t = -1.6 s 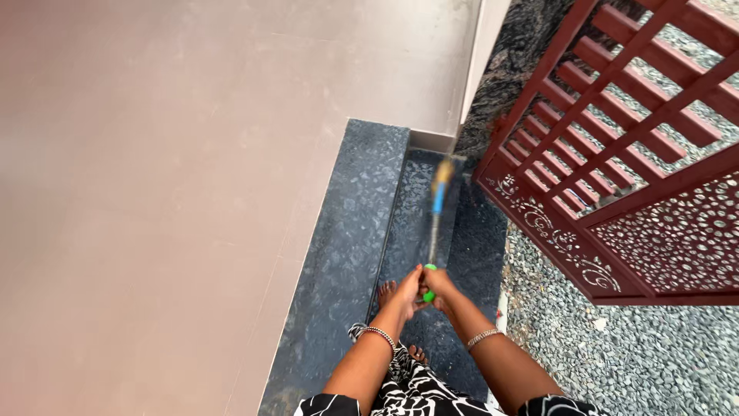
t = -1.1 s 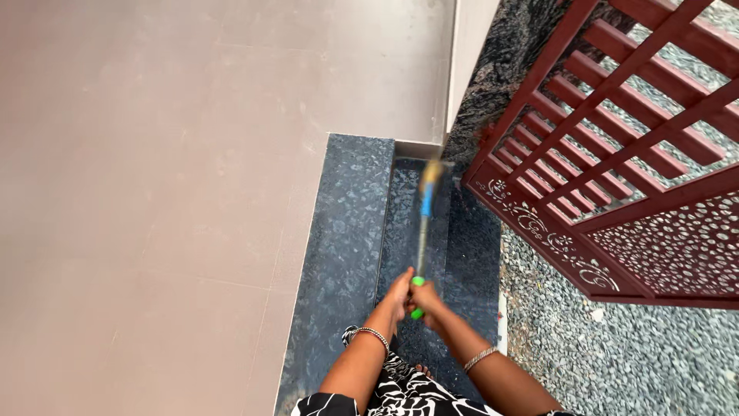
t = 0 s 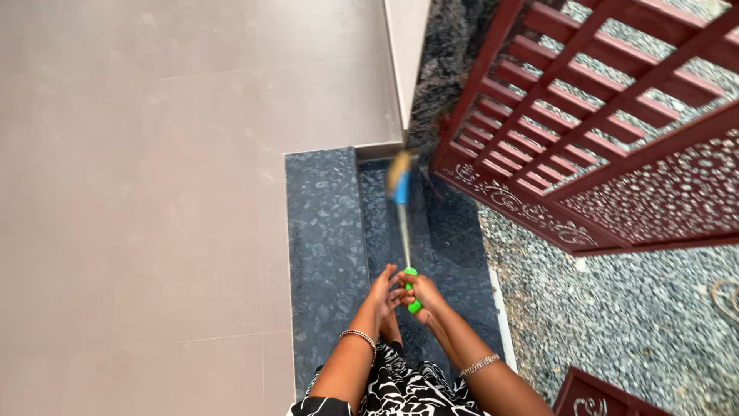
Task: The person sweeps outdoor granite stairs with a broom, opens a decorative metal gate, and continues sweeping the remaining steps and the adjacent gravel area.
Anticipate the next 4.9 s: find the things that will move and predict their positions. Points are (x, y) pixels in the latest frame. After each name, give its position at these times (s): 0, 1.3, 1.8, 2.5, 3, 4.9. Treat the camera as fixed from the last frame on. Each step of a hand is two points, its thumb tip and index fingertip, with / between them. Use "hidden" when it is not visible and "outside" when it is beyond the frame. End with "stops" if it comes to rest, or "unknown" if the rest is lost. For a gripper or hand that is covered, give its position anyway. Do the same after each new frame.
straw broom with blue collar and green grip: (404, 231) (466, 387) outside outside outside (688, 403)
red decorative metal gate leaf: (606, 399) (606, 399) (606, 399) (606, 399) (606, 399) outside
left hand: (389, 263)/(397, 264) outside outside outside outside (700, 409)/(695, 415)
right hand: (402, 274)/(402, 277) (455, 415)/outside outside outside outside outside

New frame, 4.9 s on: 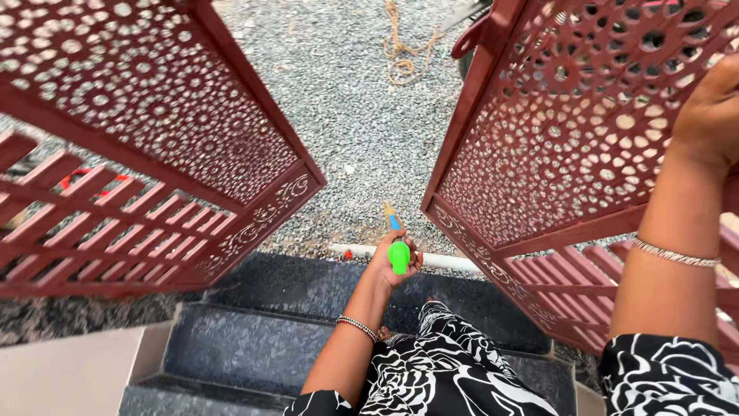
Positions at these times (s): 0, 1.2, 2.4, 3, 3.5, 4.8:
straw broom with blue collar and green grip: (396, 239) (489, 223) (567, 309) (566, 325) (564, 319) (540, 317)
red decorative metal gate leaf: (589, 185) (691, 175) (717, 178) (732, 253) hidden outside
left hand: (404, 231)/(404, 241) (499, 212)/(496, 228) (672, 9)/outside (730, 13)/outside unknown
right hand: (738, 62)/(726, 73) (481, 206)/(473, 210) (564, 277)/(556, 274) (586, 304)/(579, 299) (594, 298)/(587, 298) (572, 324)/(572, 323)

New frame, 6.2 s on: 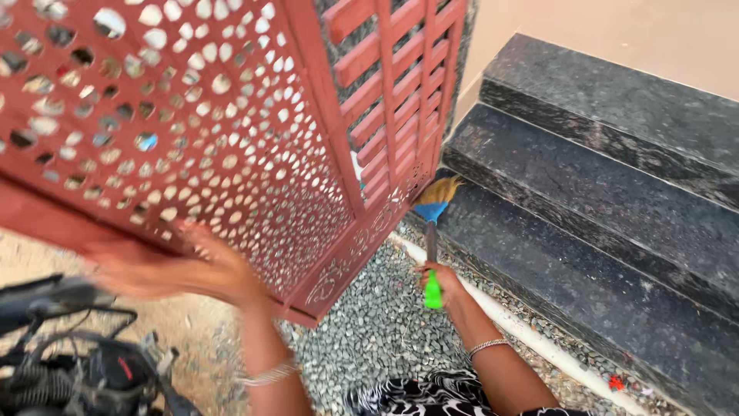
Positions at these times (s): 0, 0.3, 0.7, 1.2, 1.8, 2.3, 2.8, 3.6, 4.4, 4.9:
straw broom with blue collar and green grip: (432, 243) (477, 249) (440, 239) (561, 322) (506, 343) outside (561, 409) outside (553, 363) outside
red decorative metal gate leaf: (277, 150) (284, 164) stops
left hand: (198, 220)/(129, 248) (450, 268)/(442, 251) (447, 270)/(449, 271) (526, 354)/(525, 350) (521, 386)/(514, 375) outside outside outside outside outside
right hand: (423, 256)/(419, 263) (458, 262)/(459, 269) (442, 263)/(439, 270) (541, 344)/(537, 352) (511, 394)/(502, 396) outside outside outside outside outside

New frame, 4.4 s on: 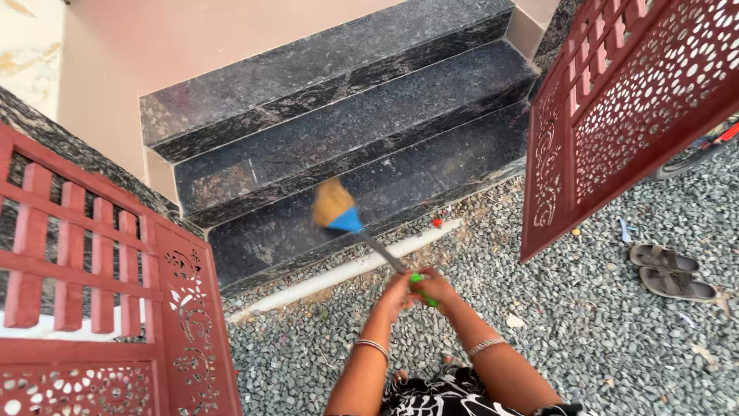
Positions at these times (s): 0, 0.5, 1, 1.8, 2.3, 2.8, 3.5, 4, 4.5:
straw broom with blue collar and green grip: (375, 245) (443, 209) (426, 189) (466, 140) (484, 107) (488, 85) (488, 81) (469, 96) (510, 107)
red decorative metal gate leaf: (624, 104) (624, 104) (624, 104) (624, 104) (624, 104) (624, 104) (624, 104) (624, 104) (714, 6)
left hand: (407, 270)/(410, 272) (434, 255)/(434, 254) (463, 208)/(468, 217) (484, 168)/(484, 178) (455, 136)/(463, 149) (445, 108)/(454, 121) (450, 98)/(459, 110) (472, 121)/(471, 126) (523, 137)/(519, 143)
right hand: (410, 286)/(417, 271) (451, 267)/(461, 247) (466, 235)/(465, 223) (474, 182)/(482, 175) (467, 140)/(479, 140) (467, 113)/(482, 110) (473, 107)/(485, 108) (584, 95)/(595, 84) outside

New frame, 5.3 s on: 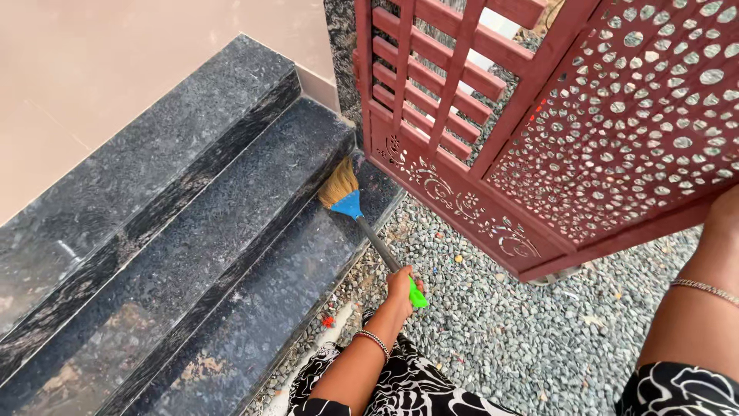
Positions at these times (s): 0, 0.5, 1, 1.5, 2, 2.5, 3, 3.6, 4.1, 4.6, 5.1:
straw broom with blue collar and green grip: (373, 237) (369, 239) (328, 242) (322, 220) (310, 222) (317, 226) (322, 247) (326, 272) (266, 314) (336, 338) (261, 403)
red decorative metal gate leaf: (548, 121) (499, 153) stops
left hand: (410, 265)/(410, 274) (393, 263)/(402, 272) (338, 275)/(345, 267) (288, 289)/(301, 282) (277, 275)/(298, 268) (279, 276)/(296, 267) (280, 285)/(298, 278) (285, 313)/(303, 307) (277, 335)/(289, 348) (315, 382)/(326, 371) outside/(287, 414)
right hand: (721, 160)/(726, 175) (447, 251)/(443, 261) (336, 260)/(335, 268) (322, 234)/(322, 238) (310, 246)/(312, 250) (316, 244)/(317, 249) (324, 269)/(323, 274) (329, 295)/(326, 301) (269, 357)/(271, 360) (321, 372)/(321, 378) outside

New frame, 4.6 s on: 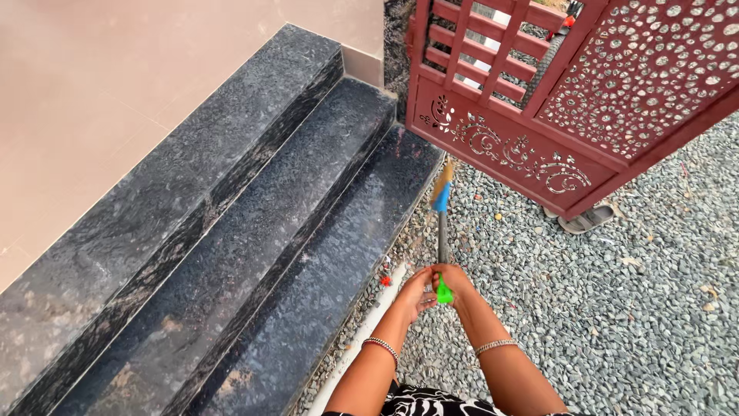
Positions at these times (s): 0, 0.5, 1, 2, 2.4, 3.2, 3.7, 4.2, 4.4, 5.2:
straw broom with blue collar and green grip: (442, 233) (382, 293) (479, 306) (424, 371) (357, 394) (407, 379) (402, 391) outside outside outside
left hand: (428, 272)/(432, 267) (403, 307)/(403, 305) (456, 351)/(454, 340) (437, 391)/(435, 385) (368, 395)/(384, 405) (433, 384)/(441, 384) (420, 395)/(441, 399) outside outside outside
right hand: (431, 264)/(433, 269) (402, 334)/(404, 334) (461, 341)/(462, 345) outside outside outside outside outside outside outside

